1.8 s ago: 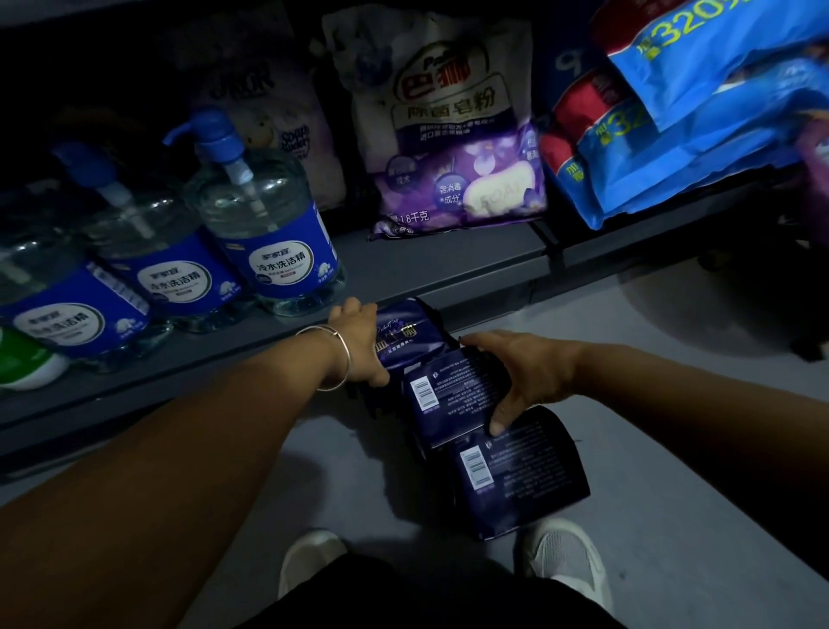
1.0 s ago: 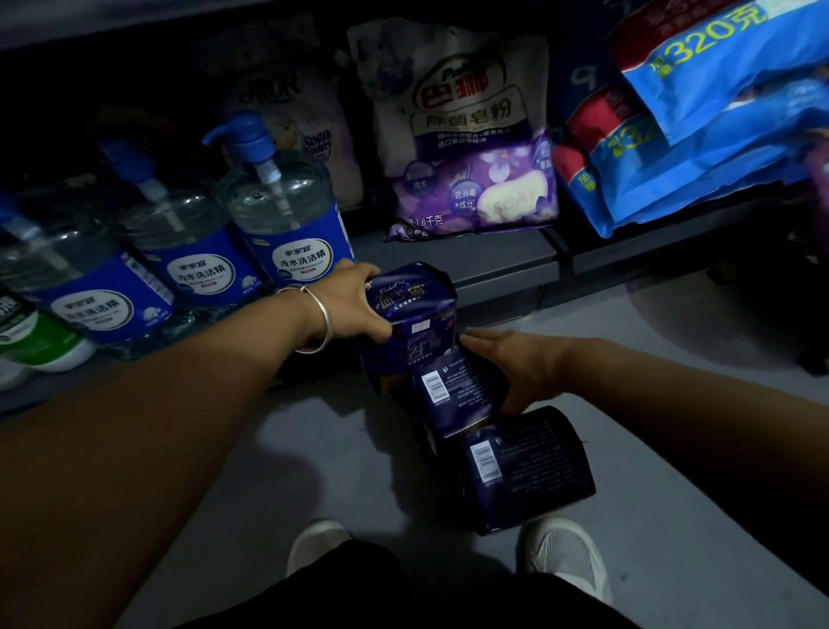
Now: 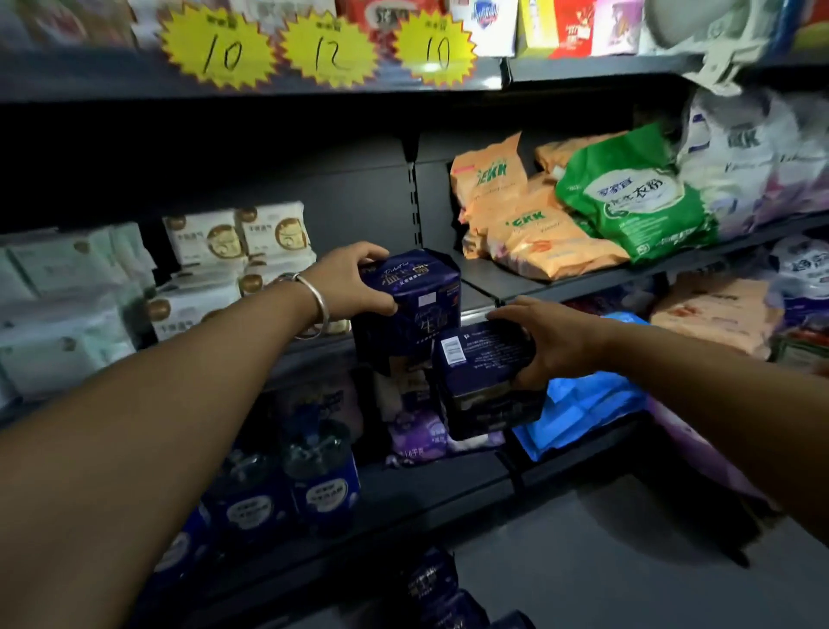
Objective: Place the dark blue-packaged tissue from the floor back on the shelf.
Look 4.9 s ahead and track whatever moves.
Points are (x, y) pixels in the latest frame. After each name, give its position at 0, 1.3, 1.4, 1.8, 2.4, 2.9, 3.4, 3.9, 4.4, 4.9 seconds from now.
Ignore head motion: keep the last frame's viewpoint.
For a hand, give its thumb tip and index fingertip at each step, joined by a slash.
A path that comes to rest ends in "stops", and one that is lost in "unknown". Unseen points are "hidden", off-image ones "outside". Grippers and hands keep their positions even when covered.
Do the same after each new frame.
dark blue tissue pack: (408, 305) (378, 232) (377, 229) (373, 229) (365, 234) stops
dark blue tissue pack: (487, 376) (416, 258) (412, 257) (403, 261) (380, 263) stops
dark blue tissue pack: (512, 621) (512, 621) (512, 621) (512, 621) (512, 621) (512, 621) (512, 621) outside (539, 604) (548, 598)
left hand: (398, 305)/(393, 253) (373, 246)/(378, 226) (371, 242)/(376, 223) (368, 243)/(366, 224) (345, 233)/(349, 233) (374, 234)/(372, 233) (449, 461)/(446, 436) (451, 607)/(450, 571) outside outside
right hand: (511, 390)/(483, 323) (425, 250)/(415, 213) (421, 250)/(411, 216) (413, 250)/(406, 221) (388, 250)/(379, 227) (404, 264)/(396, 251) (477, 500)/(465, 464) outside/(465, 610) (553, 628)/(515, 548) (558, 622)/(526, 538)

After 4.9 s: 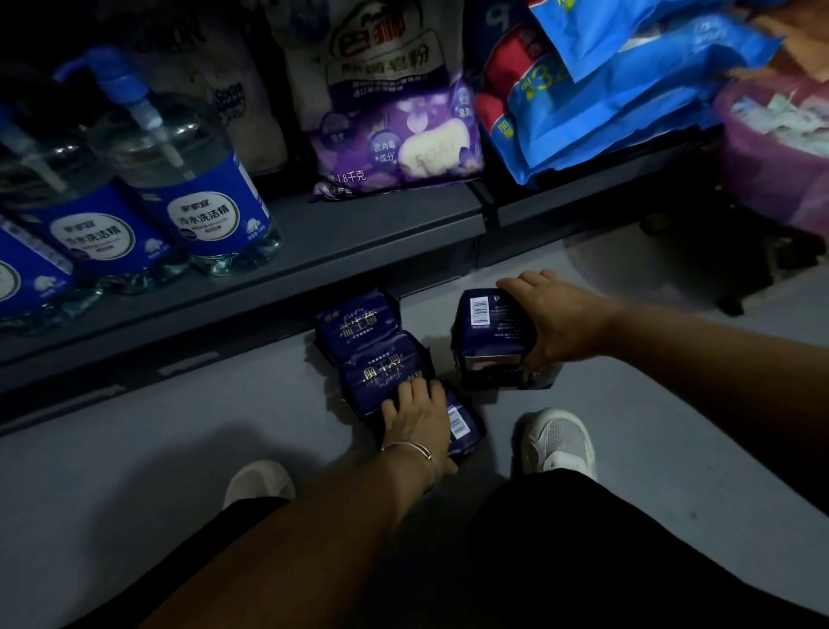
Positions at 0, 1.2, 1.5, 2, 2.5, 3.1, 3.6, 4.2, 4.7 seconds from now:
dark blue tissue pack: (503, 337) outside hidden outside outside outside outside outside outside
dark blue tissue pack: (447, 425) outside hidden hidden outside outside outside outside outside
right hand: (510, 362)/(489, 277) outside outside outside outside outside outside outside outside

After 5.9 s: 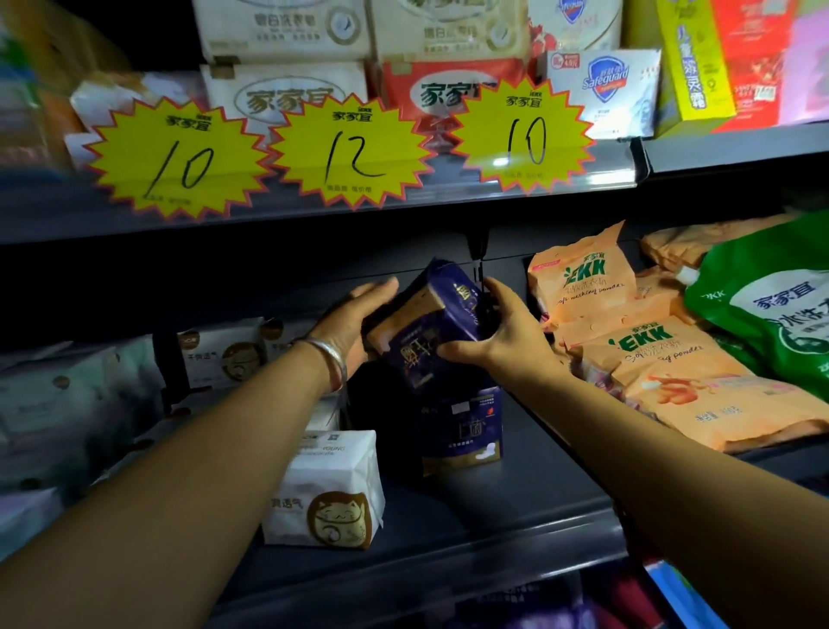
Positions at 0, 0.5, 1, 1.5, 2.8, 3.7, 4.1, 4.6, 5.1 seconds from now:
dark blue tissue pack: (430, 327) (431, 323) (425, 319) (437, 318) (396, 320) (423, 315) stops
left hand: (400, 282)/(402, 284) (411, 316)/(400, 313) (397, 298)/(401, 305) (382, 322)/(379, 303) (373, 305)/(385, 314) (379, 355)/(382, 344) (384, 360)/(388, 353) (414, 371)/(409, 345) outside
right hand: (437, 349)/(478, 283) (434, 371)/(474, 265) (441, 353)/(461, 280) (448, 311)/(458, 306) (410, 353)/(433, 274) (431, 328)/(433, 303) (429, 322)/(434, 307) (462, 365)/(467, 347) outside

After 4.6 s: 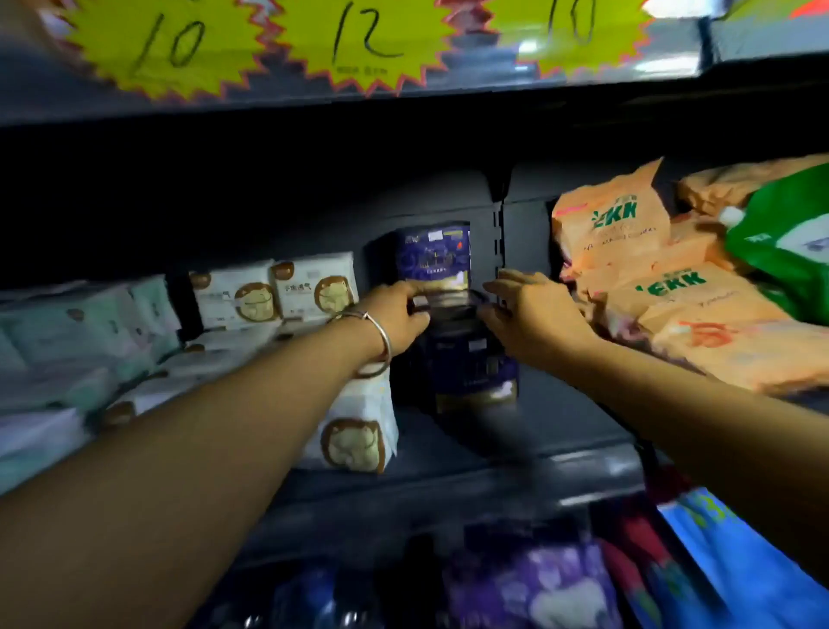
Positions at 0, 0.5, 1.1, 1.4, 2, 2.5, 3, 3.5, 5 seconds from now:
dark blue tissue pack: hidden outside outside outside outside outside (448, 470) (431, 269) (474, 236)
dark blue tissue pack: hidden outside outside outside outside hidden hidden (594, 422) (617, 253)
left hand: (430, 308)/(425, 283) outside outside outside outside outside (429, 486)/(400, 288) (411, 327)/(413, 199) (457, 233)/(436, 235)
right hand: (481, 302)/(486, 286) outside outside outside outside outside outside/(612, 528) (584, 412)/(594, 318) (586, 290)/(635, 235)

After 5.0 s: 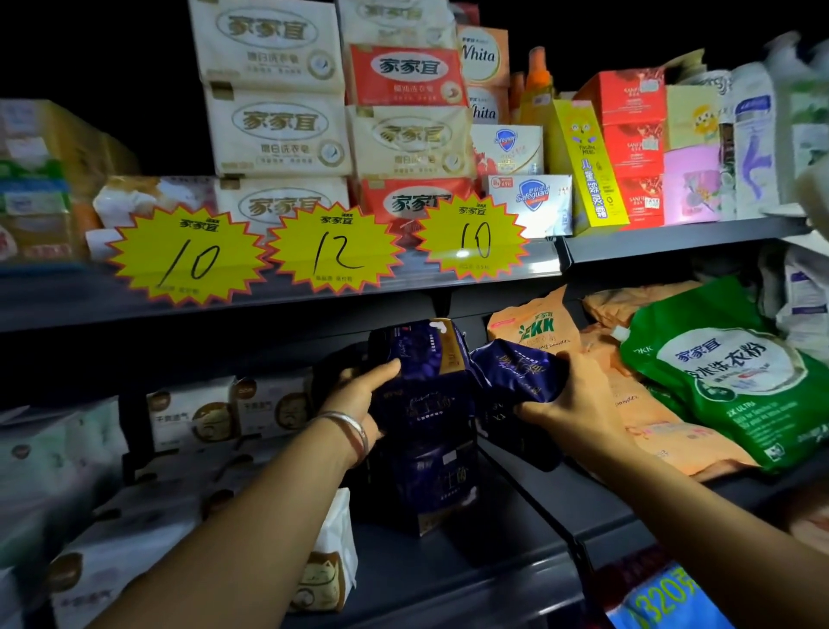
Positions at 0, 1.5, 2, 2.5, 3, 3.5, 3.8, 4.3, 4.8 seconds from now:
dark blue tissue pack: (420, 376) (404, 394) (398, 400) (410, 383) (420, 416) (402, 373) (404, 399) (402, 396) (401, 386)
dark blue tissue pack: (521, 399) (509, 438) (507, 445) (506, 442) (516, 455) (516, 461) (504, 468) stops
left hand: (407, 366)/(390, 362) (415, 412)/(349, 368) (403, 423)/(356, 385) (393, 433)/(364, 358) (393, 367)/(372, 374) (400, 371)/(367, 346) (392, 413)/(381, 368) (395, 405)/(374, 361) (392, 395)/(372, 352)
right hand: (511, 410)/(542, 366) (499, 438)/(533, 401) (505, 446)/(528, 403) (503, 446)/(526, 397) (507, 463)/(518, 397) (512, 464)/(525, 411) (510, 472)/(511, 415) (514, 472)/(510, 411) (522, 462)/(512, 406)

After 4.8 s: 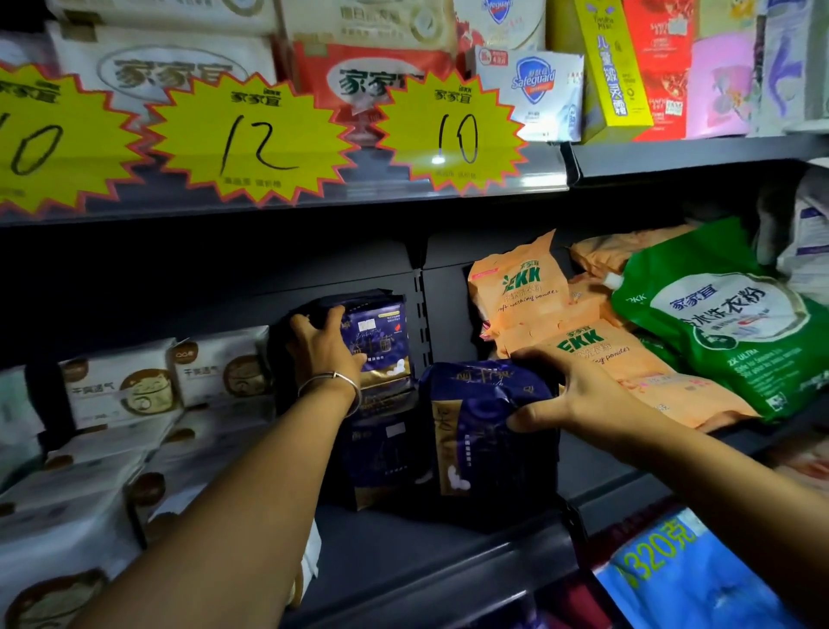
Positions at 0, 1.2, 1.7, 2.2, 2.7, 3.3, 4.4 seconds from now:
dark blue tissue pack: (492, 434) (471, 440) (425, 432) (434, 440) (423, 470) (428, 489) (414, 487)
left hand: (360, 355)/(336, 306) (459, 566)/(415, 360) (391, 433)/(402, 434) (389, 480)/(354, 371) (404, 528)/(355, 405) (390, 517)/(347, 416) (394, 448)/(382, 436)
right hand: (514, 427)/(500, 362) (500, 389)/(482, 407) (460, 379)/(475, 396) (449, 467)/(438, 377) (437, 482)/(381, 387) (435, 500)/(416, 399) (427, 516)/(423, 416)

